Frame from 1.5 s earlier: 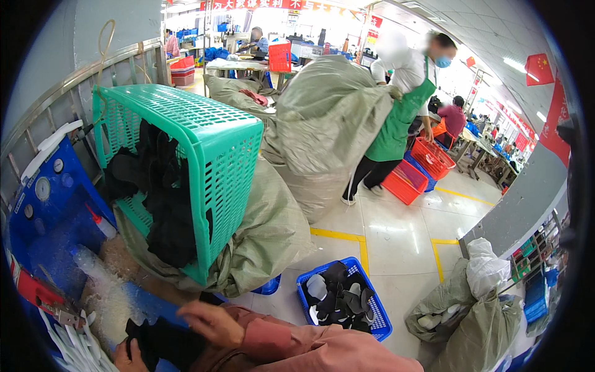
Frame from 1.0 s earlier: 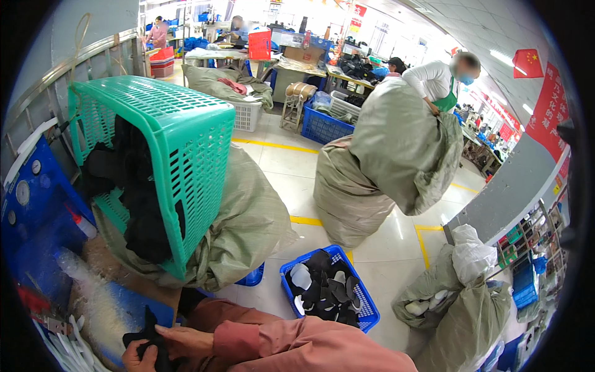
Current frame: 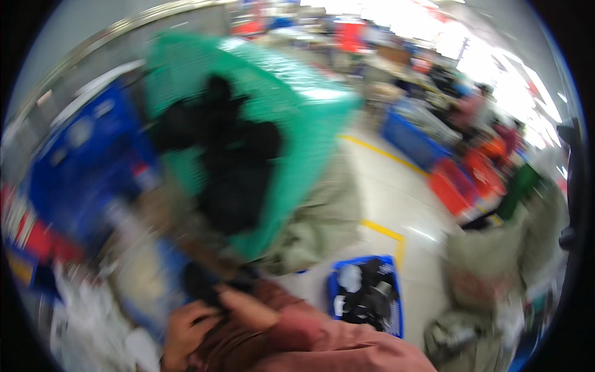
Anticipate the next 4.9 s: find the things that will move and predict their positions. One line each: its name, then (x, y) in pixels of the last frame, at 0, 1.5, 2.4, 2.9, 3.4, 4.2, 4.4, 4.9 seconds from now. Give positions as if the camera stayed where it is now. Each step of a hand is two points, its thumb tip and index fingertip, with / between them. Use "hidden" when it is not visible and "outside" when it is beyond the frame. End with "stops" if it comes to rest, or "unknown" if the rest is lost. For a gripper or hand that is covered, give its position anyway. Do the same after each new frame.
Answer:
black fabric shoe piece: (203, 284) (169, 278) (132, 271) (135, 298) (147, 293) (135, 292) (147, 280) (149, 288)
left hand: (217, 322)/(216, 317) (204, 311)/(199, 302) (159, 296)/(151, 282) (164, 321)/(157, 311) (181, 327)/(172, 312) (163, 317)/(158, 307) (175, 316)/(168, 302) (175, 324)/(165, 313)
right hand: (224, 291)/(209, 293) (188, 247)/(156, 265) (137, 235)/(112, 248) (135, 264)/(116, 285) (154, 261)/(132, 280) (138, 254)/(119, 273) (154, 248)/(129, 266) (161, 252)/(136, 271)

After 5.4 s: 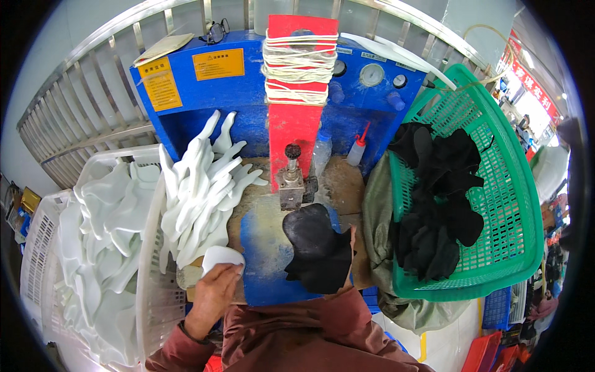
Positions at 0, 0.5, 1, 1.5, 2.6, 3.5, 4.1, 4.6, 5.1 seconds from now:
black fabric shoe piece: (317, 248) (331, 250) (321, 257) (322, 266) (315, 268) (317, 276) (334, 281) (334, 283) (321, 283)
white foam pad: (223, 260) (228, 271) (235, 268) (315, 269) (302, 260) (301, 257) (316, 257) (311, 264) (302, 260)
left hand: (237, 278)/(241, 268) (225, 264)/(229, 251) (212, 277)/(215, 268) (296, 254)/(296, 246) (292, 247)/(302, 236) (298, 271)/(310, 248) (293, 265)/(294, 246) (288, 259)/(285, 258) (277, 256)/(275, 254)
right hand: (350, 228)/(313, 217) (364, 230)/(329, 221) (357, 243)/(314, 230) (342, 253)/(301, 250) (324, 256)/(299, 249) (320, 262)/(300, 247) (348, 254)/(312, 245) (352, 257)/(309, 248) (333, 258)/(304, 252)

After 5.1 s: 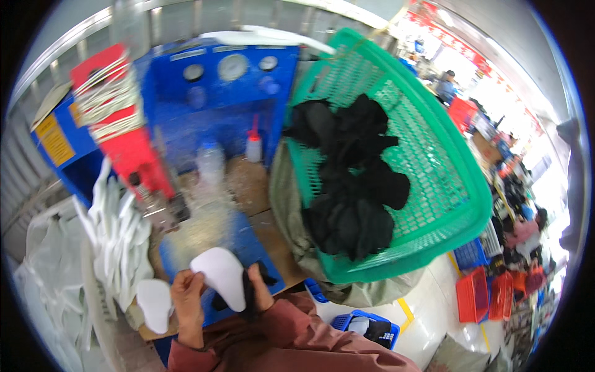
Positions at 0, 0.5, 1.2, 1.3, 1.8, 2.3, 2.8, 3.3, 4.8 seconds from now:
black fabric shoe piece: (249, 290) (253, 296) (267, 295) (267, 298) (328, 354) hidden hidden hidden hidden
white foam pad: (221, 273) (225, 276) (228, 270) (236, 273) (326, 323) hidden hidden hidden hidden
black fabric shoe piece: hidden hidden hidden hidden hidden hidden (369, 230) (372, 226) (269, 312)
left hand: (200, 275)/(197, 273) (201, 274)/(192, 270) (250, 310)/(232, 283) (267, 330)/(246, 301) (322, 359)/(327, 345) (215, 318)/(215, 305) (251, 288)/(255, 276) (276, 333)/(282, 322) (241, 269)/(243, 247)
right hand: (252, 263)/(223, 265) (258, 262)/(223, 264) (245, 275)/(224, 274) (257, 287)/(239, 274) (339, 333)/(332, 327) (360, 344)/(354, 344) (305, 260)/(311, 235) (350, 210)/(358, 203) (256, 283)/(248, 274)

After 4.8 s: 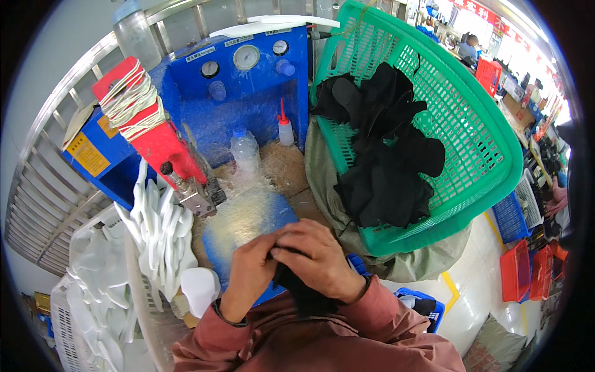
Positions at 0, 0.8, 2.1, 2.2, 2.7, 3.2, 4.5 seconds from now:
black fabric shoe piece: (305, 286) (277, 279) (266, 269) (265, 265) (259, 250) (246, 230) (230, 245)
left hand: (279, 247)/(279, 225) (275, 275)/(274, 263) (269, 288)/(272, 281) (271, 287)/(273, 279) (268, 288)/(271, 274) (274, 271)/(272, 255) (258, 286)/(259, 271)
right hand: (293, 259)/(284, 250) (289, 254)/(268, 264) (288, 265)/(265, 268) (291, 263)/(265, 263) (294, 237)/(255, 242) (283, 207)/(242, 209) (252, 216)/(217, 228)

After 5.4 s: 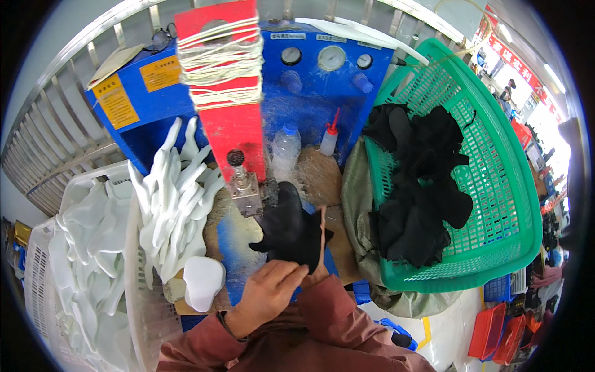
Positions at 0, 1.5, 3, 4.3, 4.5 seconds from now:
black fabric shoe piece: (289, 231) (268, 236) (291, 274) (299, 278) (304, 278)
white foam pad: (204, 281) (204, 281) (229, 297) (283, 271) (280, 264)
left hand: (295, 281)/(305, 268) (216, 282)/(215, 271) (202, 302)/(199, 295) (266, 264)/(269, 252) (300, 306)/(311, 294)
right hand: (321, 205)/(281, 195) (288, 198)/(249, 195) (319, 255)/(277, 252) (310, 262)/(280, 259) (315, 262)/(281, 260)

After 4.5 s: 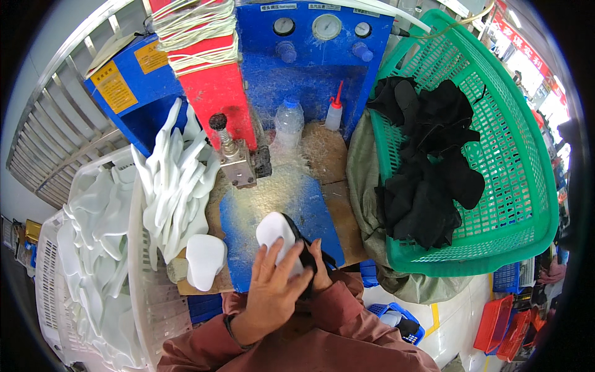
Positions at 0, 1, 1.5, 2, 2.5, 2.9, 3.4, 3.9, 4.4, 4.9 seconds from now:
black fabric shoe piece: (305, 256) (310, 265) (325, 268) (323, 274) (314, 276) (314, 284) (356, 314) (409, 346) hidden hidden
white foam pad: (278, 239) (288, 243) (299, 248) (298, 249) (290, 248) (321, 265) (359, 284) (421, 334) hidden hidden
left hand: (297, 284)/(309, 272) (292, 255)/(297, 231) (272, 251)/(271, 250) (274, 244)/(271, 243) (261, 243)/(256, 235) (294, 255)/(287, 226) (354, 334)/(347, 317) (365, 318)/(376, 304) (204, 244)/(207, 230) (388, 223)/(400, 216)
right hand: (316, 238)/(282, 237) (319, 242)/(292, 232) (344, 240)/(300, 234) (341, 242)/(299, 237) (328, 239)/(289, 239) (292, 257)/(276, 268) (357, 304)/(342, 295) (423, 338)/(419, 331) (348, 304)/(348, 292) (322, 294)/(321, 281)

